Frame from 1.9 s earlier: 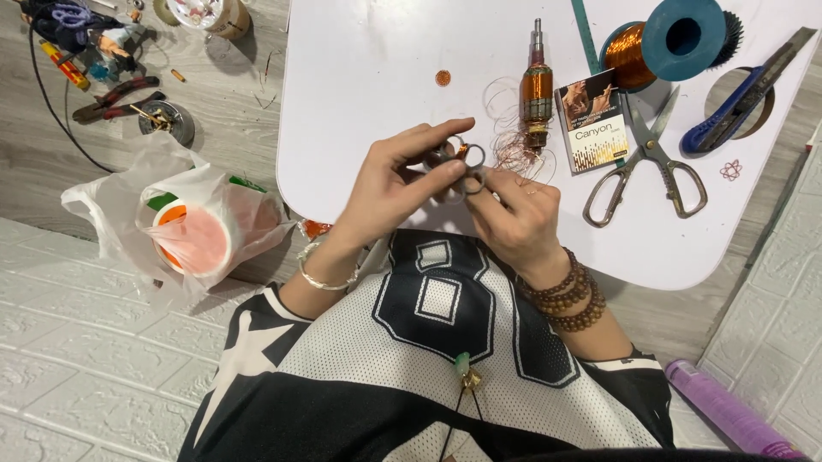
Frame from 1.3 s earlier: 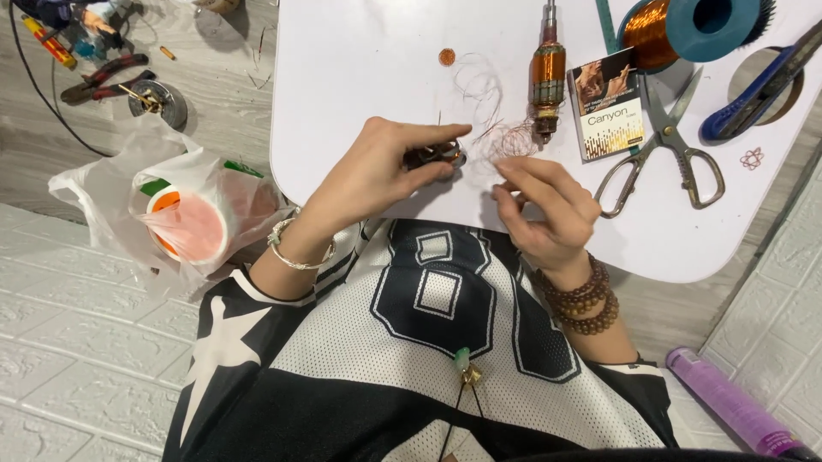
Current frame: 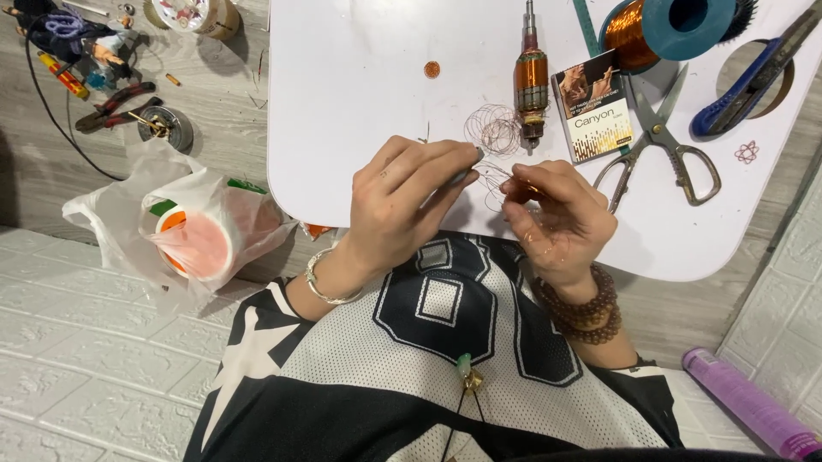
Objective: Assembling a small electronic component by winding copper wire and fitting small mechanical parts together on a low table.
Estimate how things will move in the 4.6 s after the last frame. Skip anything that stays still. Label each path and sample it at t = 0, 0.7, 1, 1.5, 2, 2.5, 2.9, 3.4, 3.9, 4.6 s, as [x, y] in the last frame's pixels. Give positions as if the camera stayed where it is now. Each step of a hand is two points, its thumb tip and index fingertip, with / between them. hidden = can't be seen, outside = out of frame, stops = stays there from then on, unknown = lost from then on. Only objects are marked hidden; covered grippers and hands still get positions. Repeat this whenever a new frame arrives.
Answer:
gray plastic ring cluster with copper winding: [452, 164] [448, 178] [447, 180] [451, 192] [450, 205] [452, 204] [457, 194] [457, 193] [457, 167] [466, 175]
long loose strand of thin copper wire: [511, 199] [507, 213] [508, 215] [528, 209] [540, 209] [553, 203] [547, 199] [544, 203] [522, 155] [535, 166]
left hand: [473, 168]/[479, 151] [471, 185]/[485, 177] [468, 189]/[486, 182] [470, 200]/[486, 192] [470, 203]/[482, 192] [470, 215]/[481, 196] [465, 190]/[486, 185] [483, 218]/[485, 188] [471, 166]/[475, 145] [481, 173]/[483, 157]
right hand: [504, 199]/[517, 165] [519, 219]/[513, 184] [516, 230]/[514, 187] [534, 202]/[542, 175] [541, 199]/[537, 188] [544, 195]/[540, 189] [528, 187]/[526, 182] [516, 191]/[519, 186] [497, 217]/[494, 209] [503, 194]/[496, 197]

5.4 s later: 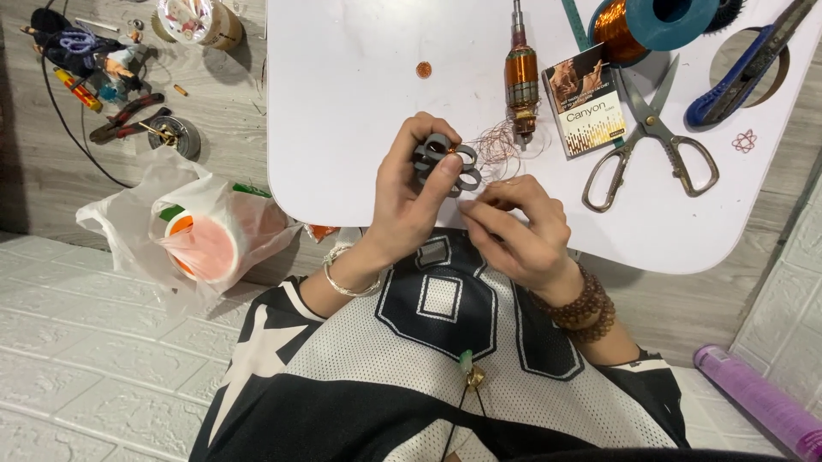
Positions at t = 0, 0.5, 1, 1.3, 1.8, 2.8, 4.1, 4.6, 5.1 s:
gray plastic ring cluster with copper winding: [446, 164] [459, 160] [473, 151] [492, 145] [516, 134] [523, 186] [529, 212] [531, 215] [536, 218]
long loose strand of thin copper wire: [495, 157] [539, 133] [539, 133] [539, 133] [539, 133] [500, 151] [494, 146] [484, 149] [458, 175]
left hand: [458, 161]/[460, 142] [470, 163]/[471, 140] [493, 181]/[462, 104] [497, 200]/[497, 159] [498, 176]/[486, 161] [456, 147]/[459, 148] [445, 163]/[446, 205] [468, 184]/[475, 168] [482, 204]/[493, 188]
right hand: [469, 208]/[467, 205] [471, 185]/[485, 162] [487, 173]/[494, 154] [500, 169]/[513, 158] [516, 163]/[529, 154] [546, 179]/[548, 182] [544, 217]/[546, 198] [544, 219]/[546, 198] [556, 220]/[558, 200]

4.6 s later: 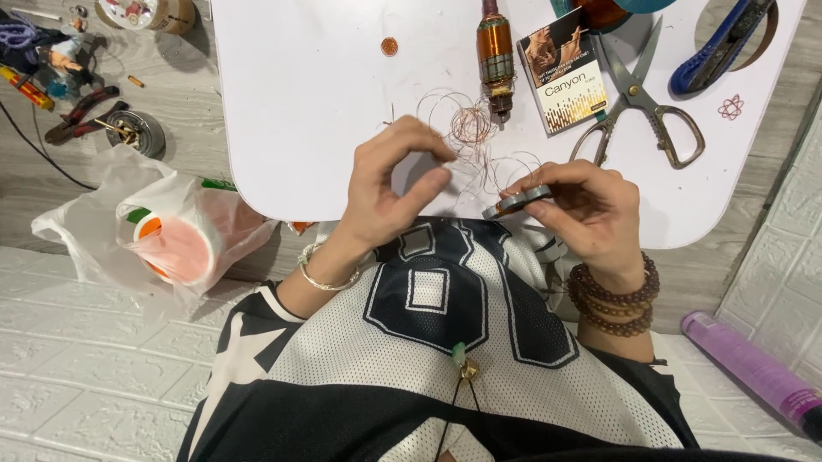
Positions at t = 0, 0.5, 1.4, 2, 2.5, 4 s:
gray plastic ring cluster with copper winding: [518, 201] [522, 204] [497, 224] [533, 217] [545, 194] [527, 191]
long loose strand of thin copper wire: [462, 141] [439, 174] [429, 174] [441, 209] [427, 204] [407, 182]
left hand: [449, 174]/[457, 156] [465, 195]/[476, 177] [477, 184]/[474, 169] [469, 203]/[477, 172] [462, 205]/[466, 171] [460, 195]/[463, 159]
right hand: [530, 205]/[532, 184] [543, 206]/[544, 184] [511, 225]/[509, 203] [550, 217]/[552, 192] [560, 199]/[570, 164] [541, 197]/[555, 159]

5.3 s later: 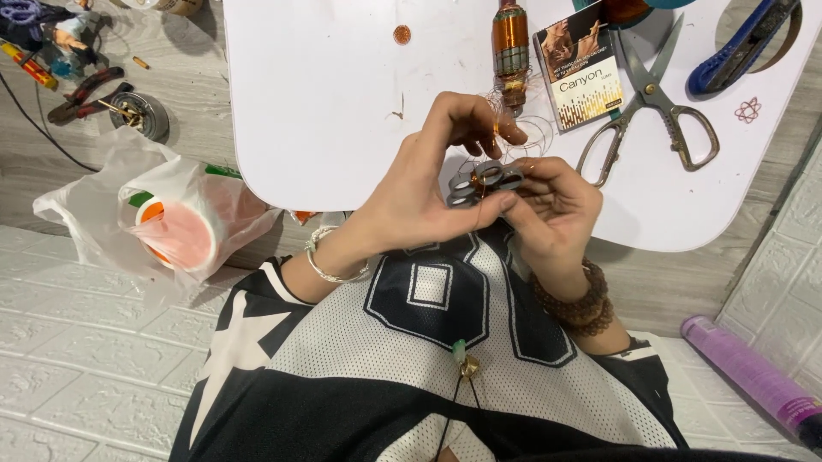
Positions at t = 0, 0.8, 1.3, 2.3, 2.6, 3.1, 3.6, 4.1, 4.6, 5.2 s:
gray plastic ring cluster with copper winding: [483, 184] [504, 171] [515, 165] [513, 174] [503, 174] [477, 149] [433, 157] [449, 191] [435, 202] [439, 214]
long loose strand of thin copper wire: [507, 132] [510, 119] [510, 119] [510, 119] [510, 119] [510, 119] [498, 126] [576, 178] [564, 197] [543, 187]
left hand: [505, 202]/[498, 119] [507, 190]/[485, 151] [504, 205]/[487, 130] [521, 213]/[501, 139] [507, 195]/[495, 144] [486, 156]/[479, 124] [454, 157]/[455, 136] [466, 193]/[475, 174] [464, 199]/[467, 194] [472, 219]/[477, 209]
right hand: [502, 199]/[517, 167] [516, 182]/[526, 148] [531, 176]/[543, 135] [530, 179]/[534, 146] [515, 187]/[521, 150] [471, 186]/[534, 129] [521, 159]/[531, 153] [509, 225]/[528, 128] [482, 197]/[490, 176] [489, 130]/[507, 140]

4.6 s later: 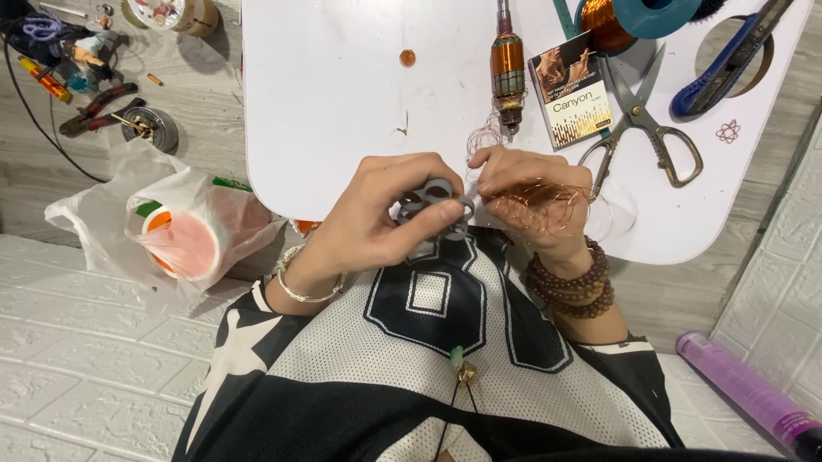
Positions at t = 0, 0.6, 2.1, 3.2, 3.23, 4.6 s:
gray plastic ring cluster with copper winding: [434, 210] [438, 223] [437, 227] [426, 230] [426, 230] [442, 195]
long loose strand of thin copper wire: [552, 205] [532, 195] [523, 176] [513, 162] [513, 158] [440, 109]
left hand: [461, 208]/[464, 204] [468, 228]/[474, 219] [467, 231]/[465, 230] [460, 241]/[461, 235] [461, 242]/[462, 234] [468, 202]/[464, 183]
right hand: [478, 209]/[486, 189] [485, 146]/[501, 156] [500, 205]/[496, 172] [494, 168]/[505, 168] [497, 167]/[507, 167] [446, 233]/[470, 170]

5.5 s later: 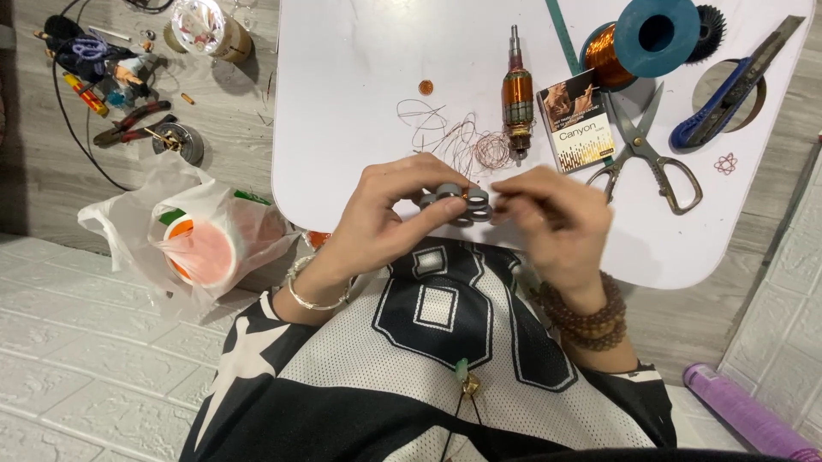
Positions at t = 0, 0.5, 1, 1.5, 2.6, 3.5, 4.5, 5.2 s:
gray plastic ring cluster with copper winding: [455, 201] [442, 197] [449, 188] [449, 228] [419, 243] [431, 251] [449, 217] [464, 206]
long loose strand of thin copper wire: [443, 135] [456, 149] [463, 144] [470, 160] [482, 198] [485, 182] [442, 117] [451, 153]
left hand: [460, 204]/[472, 189] [458, 202]/[464, 186] [462, 187]/[462, 167] [462, 219]/[471, 208] [445, 224]/[456, 225] [455, 230]/[461, 193] [444, 181]/[455, 159] [473, 196]/[478, 187]
right hand: [500, 203]/[494, 188] [472, 189]/[472, 185] [484, 182]/[483, 182] [503, 188]/[501, 155] [485, 209]/[491, 208] [470, 185]/[489, 195] [457, 230]/[470, 202] [490, 206]/[521, 159]

